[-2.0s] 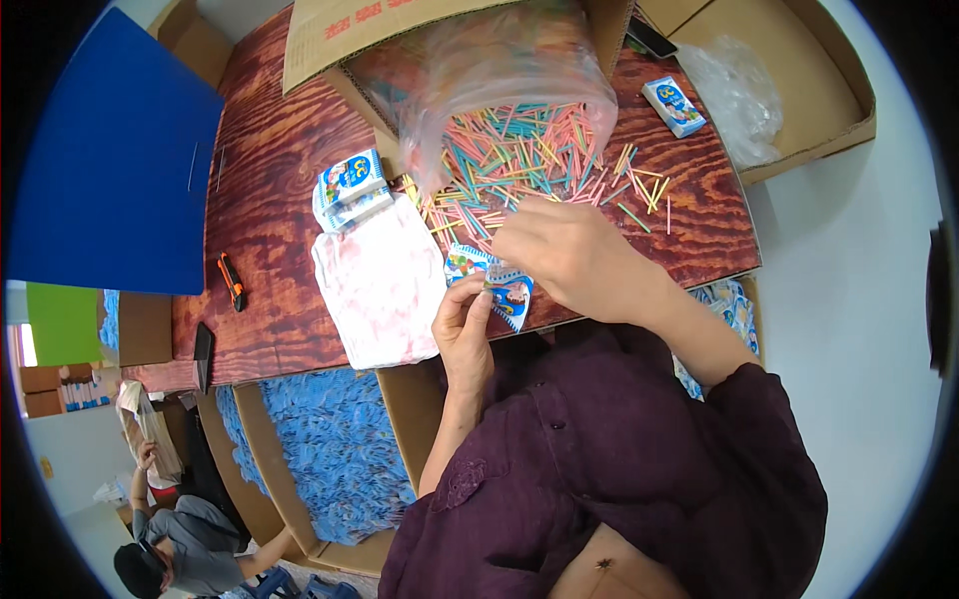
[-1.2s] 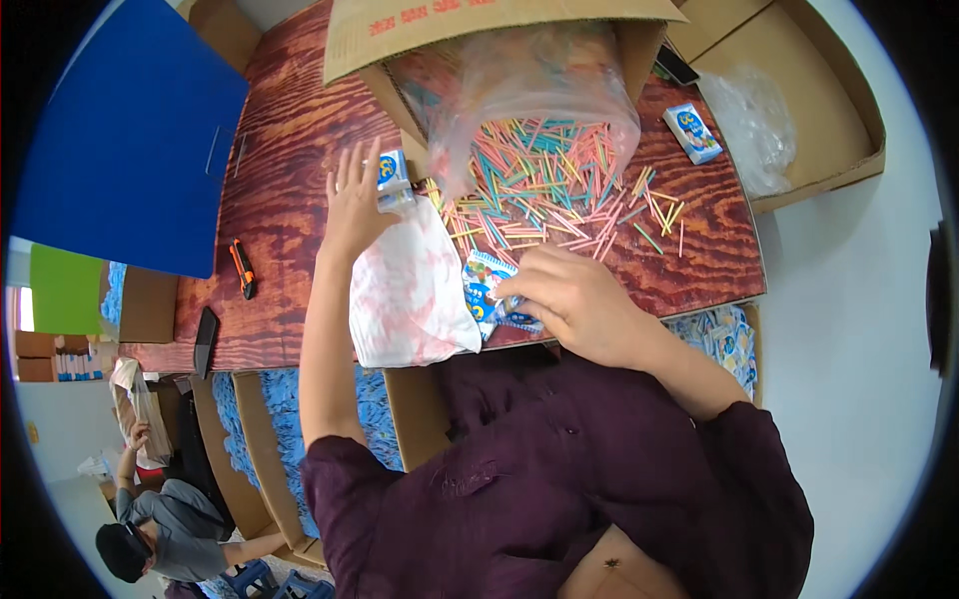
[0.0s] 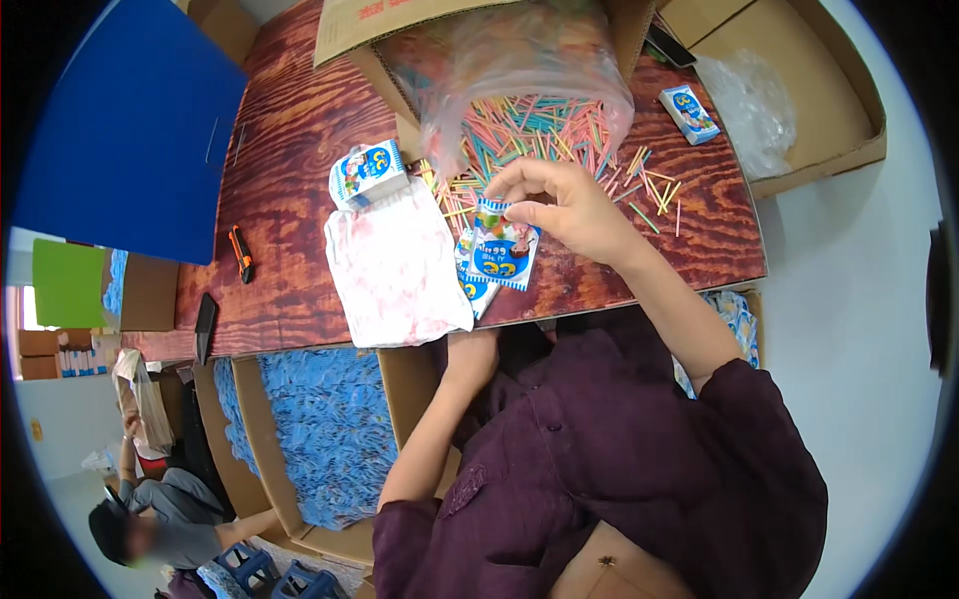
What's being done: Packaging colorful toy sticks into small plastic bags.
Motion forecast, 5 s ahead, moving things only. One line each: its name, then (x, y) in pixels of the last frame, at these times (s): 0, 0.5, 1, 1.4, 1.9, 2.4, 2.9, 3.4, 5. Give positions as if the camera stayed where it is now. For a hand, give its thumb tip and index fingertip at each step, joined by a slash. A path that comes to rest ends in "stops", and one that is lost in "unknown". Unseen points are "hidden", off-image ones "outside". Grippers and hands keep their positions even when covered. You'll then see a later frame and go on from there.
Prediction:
blue and white printed plastic bag: (503, 247) (544, 258) (450, 267) (377, 198) stops
blue and white printed plastic bag: (474, 280) (474, 280) (474, 280) (474, 280) (474, 280) (474, 280) (481, 260) (491, 260) (431, 290)
left hand: (497, 328)/(498, 304) (493, 310)/(491, 280) (453, 278)/(456, 266) (365, 197)/(365, 205) (370, 219)/(365, 221) (471, 276)/(464, 273) (469, 283)/(457, 272) (462, 271)/(452, 272) (426, 314)/(425, 306)
right hand: (514, 215)/(496, 199) (553, 242)/(534, 222) (467, 256)/(444, 234) (512, 229)/(497, 216) (537, 238)/(525, 226) (532, 246)/(519, 233) (478, 250)/(491, 245) (500, 251)/(507, 246) (507, 245)/(501, 223)

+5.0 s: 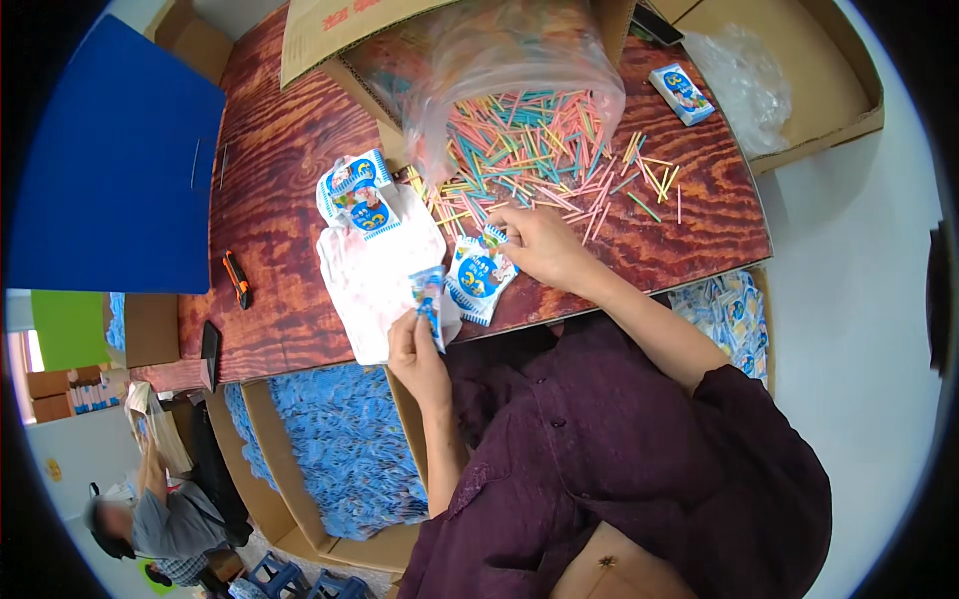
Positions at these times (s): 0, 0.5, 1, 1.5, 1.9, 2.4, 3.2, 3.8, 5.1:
blue and white printed plastic bag: (430, 304) (489, 318) (463, 321) (488, 326) (499, 282) (485, 278) (509, 193) (492, 229) (525, 307)
bunch of mostly teal toy sticks: hidden hidden hidden hidden hidden hidden (545, 208) (569, 239) (586, 260)
left hand: (428, 325)/(426, 317) (469, 329)/(466, 322) (447, 334)/(447, 326) (463, 330)/(462, 323) (481, 285)/(484, 288) (468, 284)/(473, 287) (493, 208)/(504, 205) (483, 251)/(492, 247) (504, 305)/(510, 301)
right hand: (504, 248)/(496, 225) (483, 265)/(468, 231) (487, 285)/(476, 257) (502, 210)/(500, 194) (519, 126)/(519, 95) (518, 84)/(516, 80) (539, 208)/(531, 218) (534, 248)/(538, 244) (552, 263)/(545, 233)

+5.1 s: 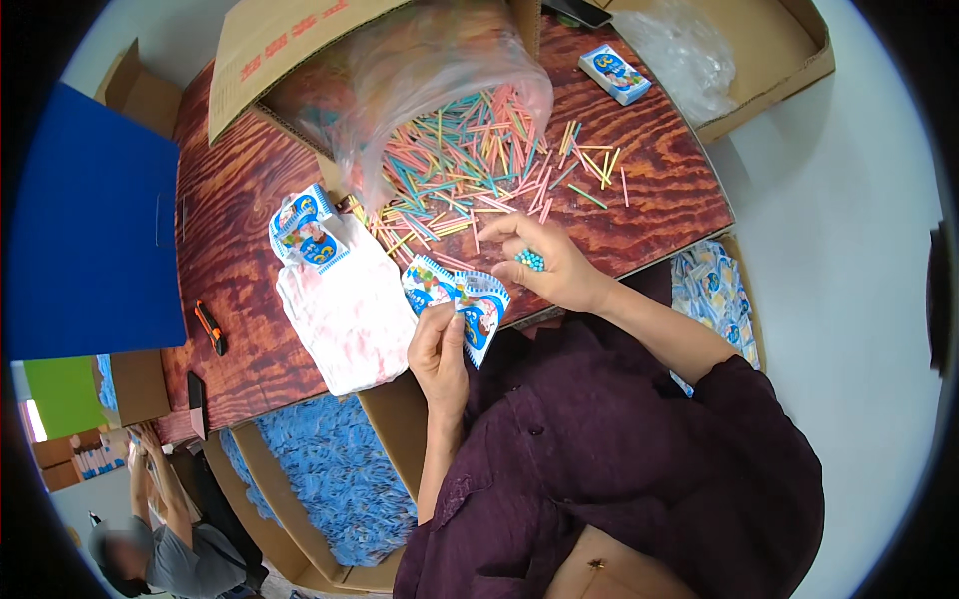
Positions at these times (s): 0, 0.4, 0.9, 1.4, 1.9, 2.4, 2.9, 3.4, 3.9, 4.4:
blue and white printed plastic bag: (479, 316) (486, 317) (502, 306) (492, 294) (486, 318) (483, 325) (481, 320) (323, 249) stops
bunch of mostly teal toy sticks: (530, 261) (540, 265) (518, 241) (496, 279) (485, 317) hidden hidden hidden hidden hidden
left hand: (458, 318)/(463, 313) (463, 319)/(467, 314) (470, 311)/(471, 304) (458, 306)/(458, 298) (495, 326)/(492, 305) (482, 322)/(483, 303) (450, 310)/(456, 307) (298, 239)/(295, 233) (405, 291)/(386, 277) (416, 300)/(413, 299)
right hand: (495, 270)/(486, 240) (501, 272)/(490, 244) (511, 179)/(483, 204) (481, 319)/(449, 247) (507, 328)/(455, 280) (518, 323)/(504, 296) (501, 310)/(489, 296) (500, 302)/(492, 288) (497, 295)/(490, 280) (465, 284)/(464, 267)

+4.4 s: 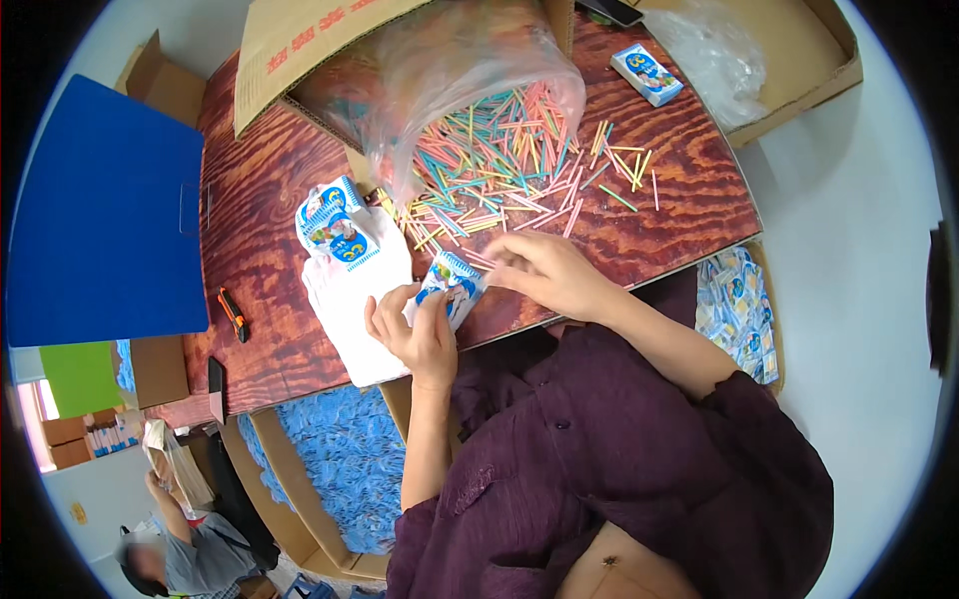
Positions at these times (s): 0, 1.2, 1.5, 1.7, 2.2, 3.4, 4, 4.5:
blue and white printed plastic bag: (451, 288) (470, 295) (461, 301) (457, 303) (461, 299) (504, 236) (419, 269) (542, 268)
bunch of colorful toy sticks: hidden hidden hidden hidden (512, 120) hidden (539, 255) hidden
left hand: (442, 296)/(440, 296) (459, 308)/(462, 310) (449, 312)/(451, 313) (444, 315)/(448, 314) (450, 315)/(453, 316) (479, 242)/(485, 232) (412, 284)/(425, 275) (515, 275)/(525, 268)
right hand: (492, 282)/(492, 265) (467, 153)/(486, 128) (472, 132)/(481, 125) (474, 115)/(475, 102) (504, 131)/(500, 128) (501, 236)/(502, 238) (516, 265)/(516, 267) (517, 269)/(510, 253)

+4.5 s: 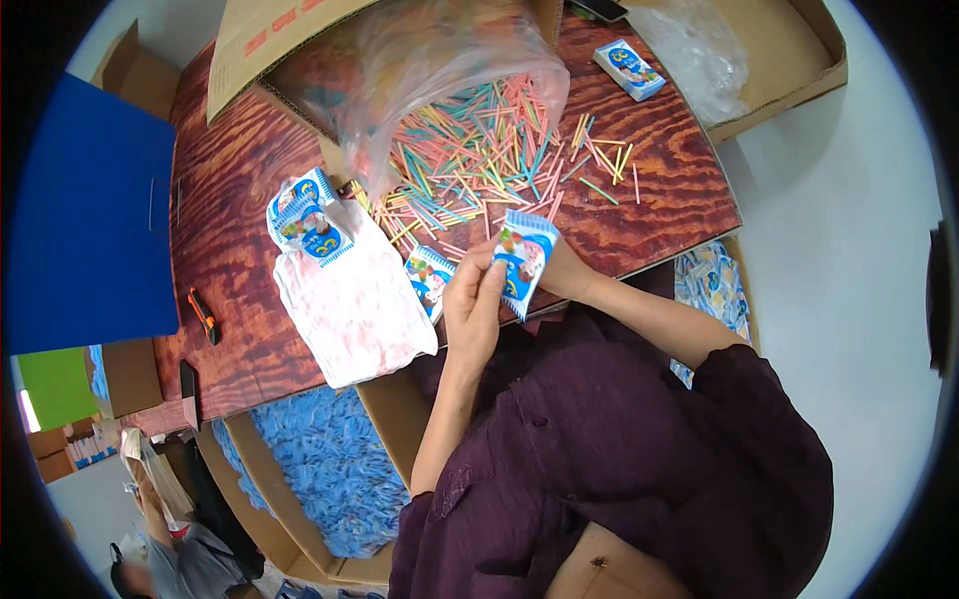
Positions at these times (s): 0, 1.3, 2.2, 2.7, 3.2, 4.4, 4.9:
blue and white printed plastic bag: (523, 261) (451, 291) (488, 277) (466, 296) (322, 235) stops
bunch of colorful toy sticks: hidden (533, 257) (489, 269) hidden hidden hidden hidden
left hand: (494, 268)/(505, 260) (433, 310)/(434, 300) (457, 298)/(459, 282) (460, 298)/(459, 283) (296, 241)/(297, 238) (427, 286)/(416, 282) (437, 290)/(431, 288)
right hand: (496, 262)/(488, 246) (498, 262)/(496, 254) (485, 314)/(442, 226) (488, 309)/(435, 269) (483, 323)/(458, 301) (493, 326)/(471, 305) (461, 256)/(457, 258)

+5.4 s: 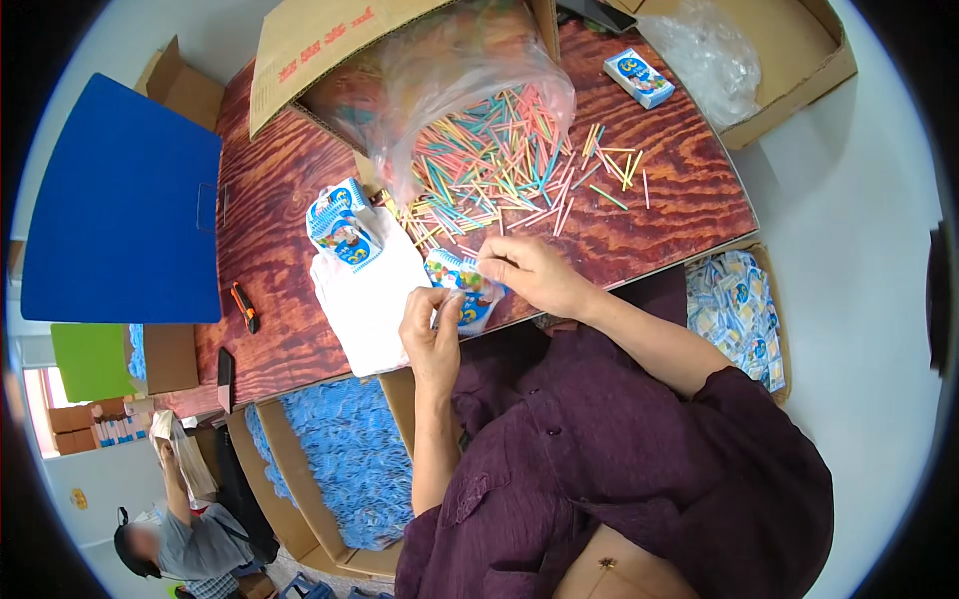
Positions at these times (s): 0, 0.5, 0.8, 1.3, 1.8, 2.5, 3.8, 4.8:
blue and white printed plastic bag: (470, 295) (465, 294) (428, 301) (440, 294) (447, 296) (487, 280) (516, 195) (425, 249)
left hand: (456, 300)/(449, 303) (461, 300)/(459, 309) (430, 312)/(437, 313) (438, 308)/(442, 309) (440, 319)/(441, 319) (461, 311)/(466, 309) (494, 218)/(499, 220) (430, 285)/(441, 280)
right hand: (478, 277)/(485, 276) (485, 261)/(489, 263) (530, 223)/(536, 213) (538, 173)/(542, 159) (513, 180)/(487, 169) (467, 152)/(460, 142) (516, 266)/(519, 261) (510, 272)/(517, 266)

